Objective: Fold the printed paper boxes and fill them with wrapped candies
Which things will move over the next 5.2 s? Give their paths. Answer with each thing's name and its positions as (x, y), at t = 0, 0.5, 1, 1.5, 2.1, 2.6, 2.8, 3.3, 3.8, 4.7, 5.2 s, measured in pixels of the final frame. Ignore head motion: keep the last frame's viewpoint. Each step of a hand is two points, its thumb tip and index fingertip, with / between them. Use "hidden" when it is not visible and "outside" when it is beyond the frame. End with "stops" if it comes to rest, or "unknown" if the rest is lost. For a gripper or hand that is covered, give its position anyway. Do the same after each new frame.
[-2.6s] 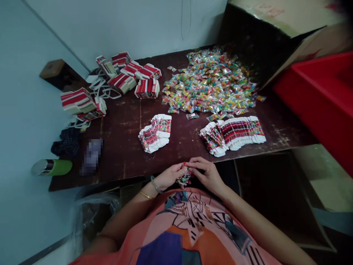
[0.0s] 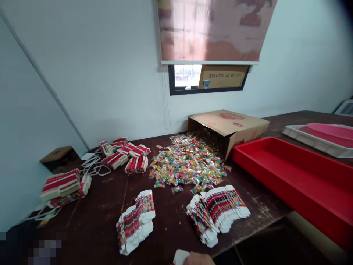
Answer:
wrapped candy packet: (177, 189) (177, 189) (177, 189) (177, 189) (177, 189) (177, 189) (177, 189) (174, 252) (171, 248) hidden hidden

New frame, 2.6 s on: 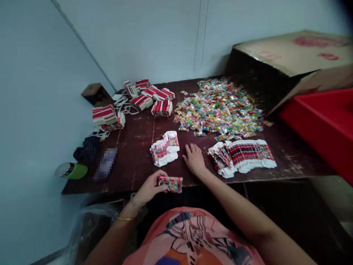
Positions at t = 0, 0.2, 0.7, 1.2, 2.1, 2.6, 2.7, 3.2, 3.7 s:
small printed candy box: (170, 184) (170, 176) (174, 174) (188, 181) (189, 185) (187, 185) (188, 184) (243, 197) hidden
small stack of flat printed boxes: (163, 150) (163, 150) (163, 150) (163, 150) (163, 150) (163, 150) (163, 150) (163, 150) (175, 152)
wrapped candy packet: (200, 134) (200, 134) (193, 171) (193, 168) hidden hidden hidden hidden hidden
left hand: (168, 189)/(169, 179) (171, 182)/(170, 176) (176, 180)/(177, 172) (191, 189)/(192, 178) (184, 176)/(194, 182) (188, 180)/(195, 181) (189, 181)/(196, 180) (190, 172)/(193, 167) (184, 166)/(183, 152)
right hand: (185, 154)/(187, 145) (187, 150)/(188, 141) (190, 191)/(184, 181) (192, 168)/(190, 163) (197, 176)/(192, 174) (192, 183)/(185, 179) (194, 180)/(187, 177) (243, 188)/(236, 184) (191, 150)/(190, 143)

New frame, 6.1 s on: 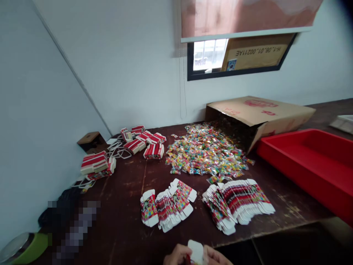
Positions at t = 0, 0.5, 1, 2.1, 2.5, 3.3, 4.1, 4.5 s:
small printed candy box: hidden outside outside outside outside (182, 248) (184, 252) (187, 252)
wrapped candy packet: hidden hidden hidden hidden (212, 175) (182, 230) hidden hidden

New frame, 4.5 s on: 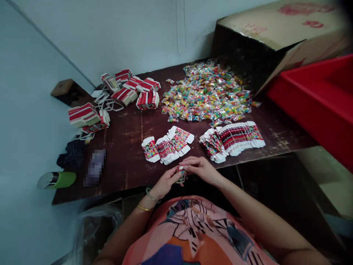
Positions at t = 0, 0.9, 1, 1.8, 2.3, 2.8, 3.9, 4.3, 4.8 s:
small printed candy box: hidden (177, 142) (176, 140) (178, 178) (187, 180) (190, 193) (187, 196) (171, 196) (174, 163)
wrapped candy packet: hidden hidden hidden hidden hidden hidden hidden (199, 116) (181, 158)
left hand: (181, 173)/(187, 167) (166, 160)/(166, 152) (167, 163)/(168, 156) (190, 182)/(187, 181) (192, 178)/(188, 177) (189, 186)/(188, 186) (187, 195)/(192, 177) (171, 200)/(175, 186) (177, 166)/(176, 159)
right hand: (183, 169)/(178, 166) (178, 150)/(178, 140) (178, 146)/(179, 138) (181, 179)/(182, 177) (192, 178)/(190, 182) (194, 184)/(192, 181) (194, 195)/(182, 191) (197, 124)/(196, 119) (187, 148)/(186, 146)

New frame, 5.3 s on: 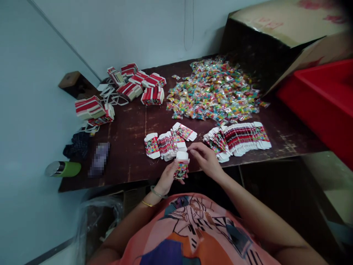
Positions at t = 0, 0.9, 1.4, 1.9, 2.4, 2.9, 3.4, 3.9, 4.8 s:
small printed candy box: (181, 167) (183, 175) (188, 173) hidden hidden hidden hidden hidden hidden
small printed candy box: (185, 132) (185, 132) (185, 132) (185, 132) (184, 139) (185, 140) (181, 173) (180, 164) (190, 174)
left hand: (181, 161)/(188, 164) (186, 171)/(190, 165) (193, 167)/(199, 164) (187, 169)/(191, 166) (182, 169)/(186, 166) (180, 169)/(184, 164) (187, 174)/(189, 170) (186, 169)/(188, 158) (192, 171)/(189, 164)
right hand: (188, 156)/(187, 155) (190, 168)/(183, 163) (195, 170)/(191, 163) (212, 149)/(208, 145) (190, 139)/(189, 137) (186, 146)/(188, 136) (187, 166)/(183, 160) (190, 168)/(186, 159) (197, 174)/(196, 163)

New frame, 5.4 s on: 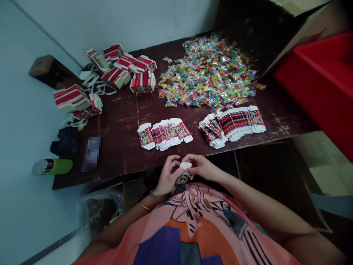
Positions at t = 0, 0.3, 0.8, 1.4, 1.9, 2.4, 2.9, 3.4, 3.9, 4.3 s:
small printed candy box: (184, 174) (179, 176) (171, 174) (171, 157) (175, 160) (174, 161) (176, 162) (176, 162) (177, 164) (178, 160)
wrapped candy packet: hidden hidden hidden (174, 146) (177, 149) (178, 151) (180, 152) (181, 155) (181, 157) hidden
left hand: (182, 168)/(181, 161) (178, 171)/(180, 156) (172, 174)/(176, 156) (174, 159)/(174, 147) (180, 167)/(180, 155) (179, 168)/(179, 155) (175, 168)/(181, 159) (181, 169)/(182, 156) (182, 171)/(183, 159) (178, 161)/(184, 160)
right hand: (184, 172)/(183, 169) (180, 167)/(178, 170) (189, 136)/(184, 132) (180, 137)/(181, 138) (177, 152)/(177, 152) (182, 154)/(180, 156) (181, 160)/(180, 162) (189, 154)/(188, 156) (184, 159)/(180, 162) (183, 157)/(178, 160)

